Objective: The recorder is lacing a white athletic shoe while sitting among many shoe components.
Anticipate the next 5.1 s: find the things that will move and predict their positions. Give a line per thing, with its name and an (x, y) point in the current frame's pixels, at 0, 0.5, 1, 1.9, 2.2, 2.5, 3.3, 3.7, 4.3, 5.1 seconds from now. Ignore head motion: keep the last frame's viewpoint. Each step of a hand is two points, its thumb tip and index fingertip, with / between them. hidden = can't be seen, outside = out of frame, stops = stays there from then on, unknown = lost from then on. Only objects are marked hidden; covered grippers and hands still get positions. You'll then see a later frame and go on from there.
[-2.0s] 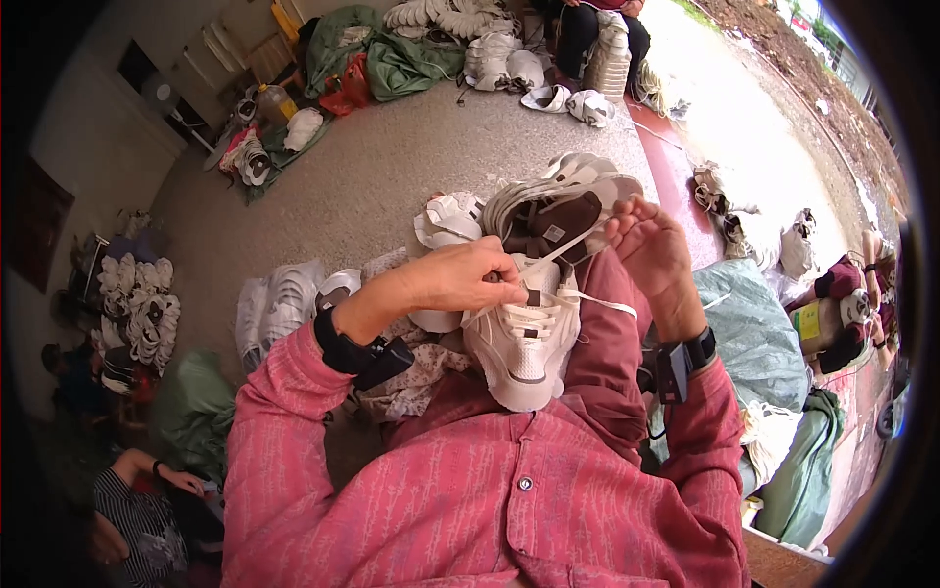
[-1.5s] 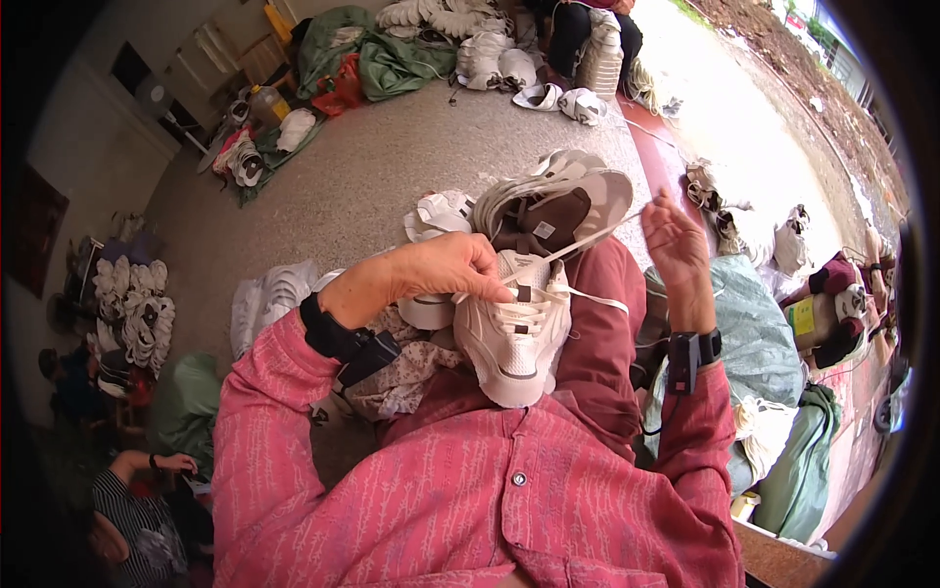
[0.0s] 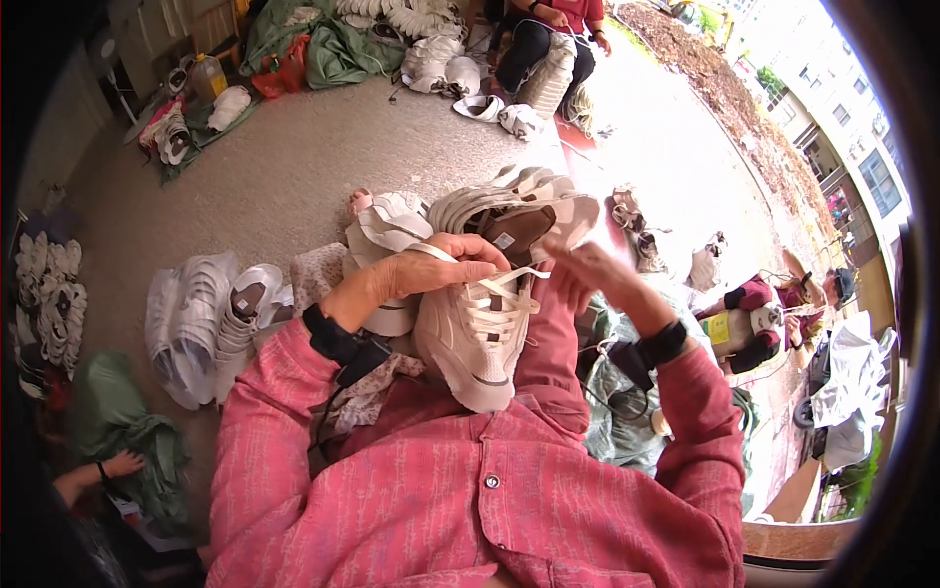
left hand: (495, 273)/(506, 270) (440, 255)/(444, 251) (343, 236)/(356, 232) (413, 266)/(421, 280) (431, 284)/(434, 301) (443, 284)/(442, 306) (462, 277)/(455, 291) (458, 277)/(461, 268) (453, 289)/(454, 275) (476, 297)/(462, 280)
right hand: (551, 243)/(560, 287) (585, 251)/(567, 245) (631, 278)/(622, 269) (538, 295)/(535, 311) (535, 291)/(533, 307) (532, 290)/(528, 295) (527, 286)/(521, 273) (529, 289)/(525, 276) (515, 256)/(510, 253) (517, 252)/(522, 255)

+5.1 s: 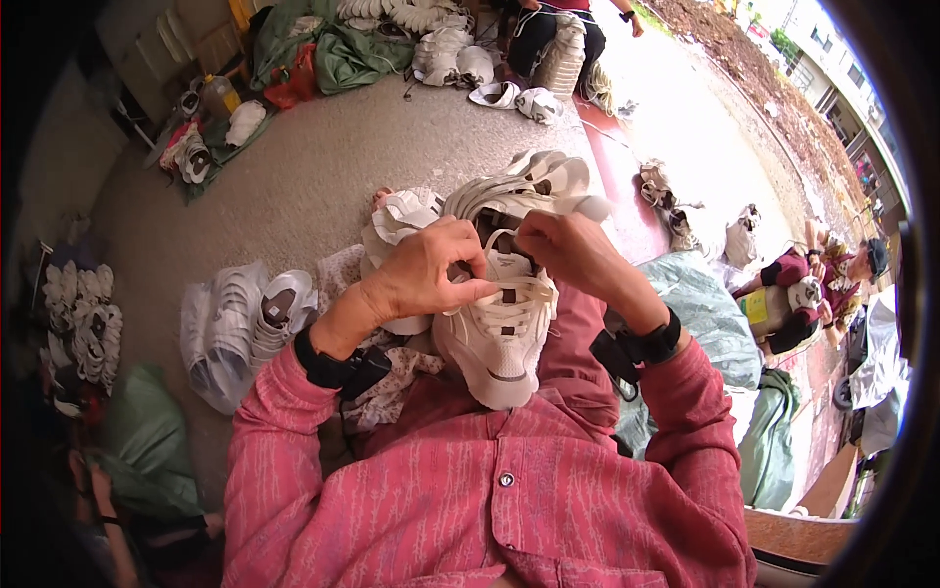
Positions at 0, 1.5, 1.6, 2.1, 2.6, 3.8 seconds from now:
left hand: (488, 292)/(473, 275) (512, 254)/(507, 250) (489, 226)/(484, 224) (437, 237)/(441, 217) (470, 304)/(469, 283) (465, 316)/(457, 305)
right hand: (529, 241)/(536, 244) (545, 273)/(543, 296) (557, 268)/(555, 302) (567, 282)/(556, 271) (560, 290)/(542, 281) (552, 311)/(542, 298)

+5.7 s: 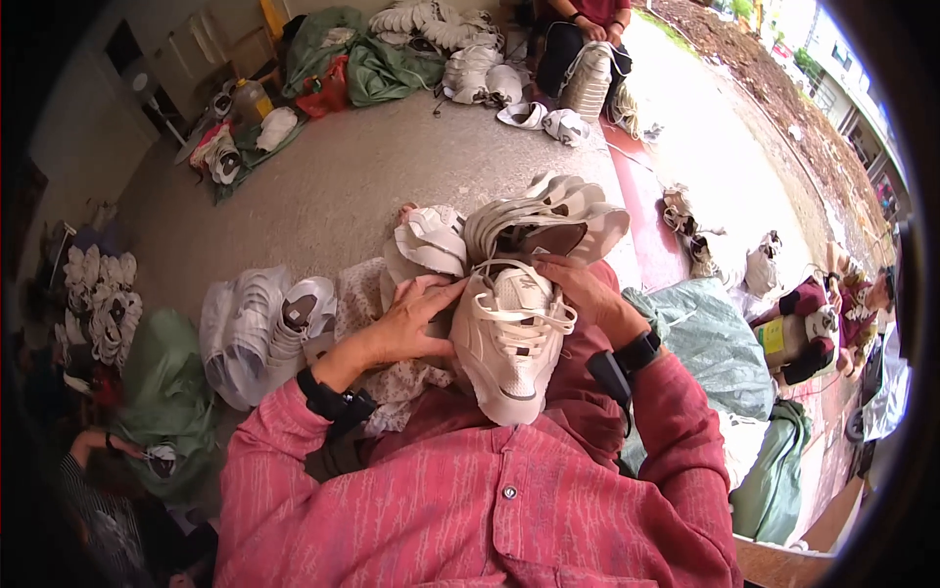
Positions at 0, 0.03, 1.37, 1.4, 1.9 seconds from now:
stack of white shoe uppers: (545, 225) (545, 225) (528, 284) (528, 284) (512, 287)
left hand: (451, 353)/(465, 280) (453, 353)/(467, 281) (528, 288)/(503, 253) (526, 297)/(504, 255) (511, 257)/(520, 256)
right hand: (536, 280)/(526, 265) (535, 280)/(525, 267) (554, 200)/(546, 174) (553, 201)/(548, 184) (559, 206)/(551, 189)

